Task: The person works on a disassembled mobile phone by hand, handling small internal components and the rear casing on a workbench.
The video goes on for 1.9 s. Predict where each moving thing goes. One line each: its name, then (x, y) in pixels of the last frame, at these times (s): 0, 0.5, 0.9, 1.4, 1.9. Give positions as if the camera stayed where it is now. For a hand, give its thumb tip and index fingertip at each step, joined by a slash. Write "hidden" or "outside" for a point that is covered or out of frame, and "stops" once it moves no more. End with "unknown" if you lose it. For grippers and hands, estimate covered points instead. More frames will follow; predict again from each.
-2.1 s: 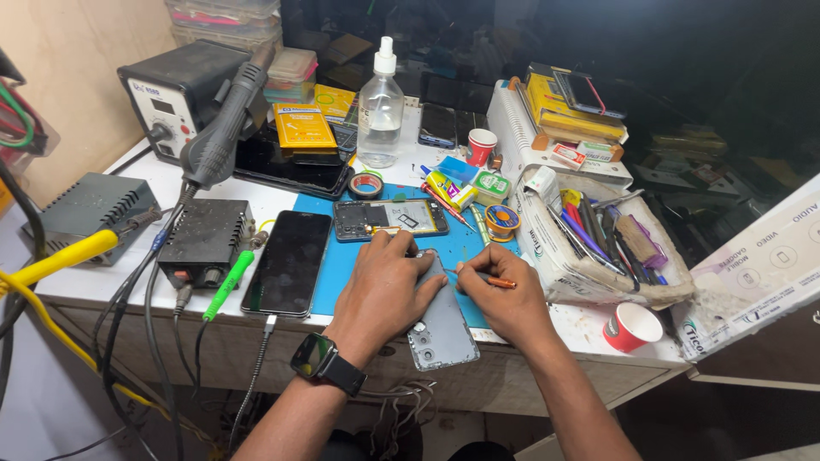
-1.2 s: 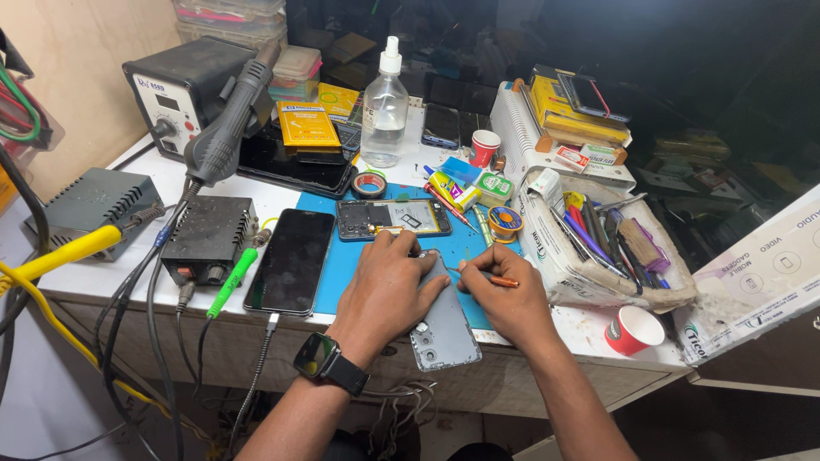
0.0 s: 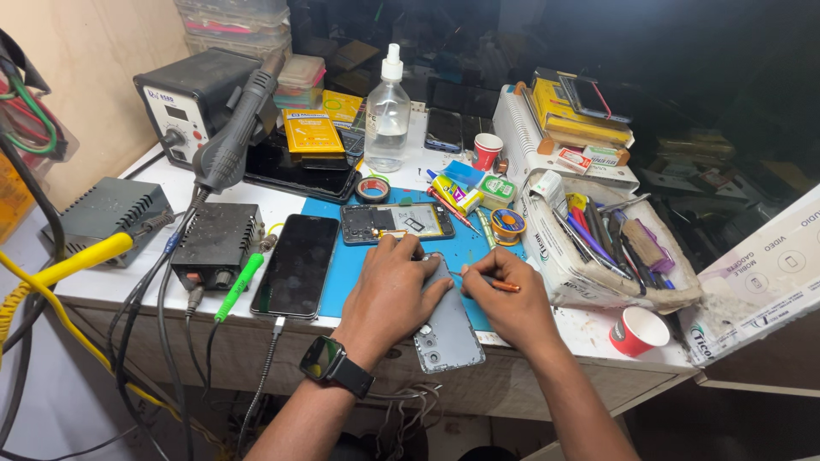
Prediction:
thin orange-handled precision tool: (496, 283) (479, 285) (468, 283) (502, 253) (492, 267)
left hand: (448, 285)/(438, 259) (446, 282)/(437, 264) (437, 277)/(437, 263) (435, 274)/(438, 262) (433, 272)/(435, 261)
right hand: (466, 269)/(471, 275) (455, 276)/(458, 269) (456, 271)/(461, 263) (474, 254)/(476, 239) (466, 261)/(465, 256)

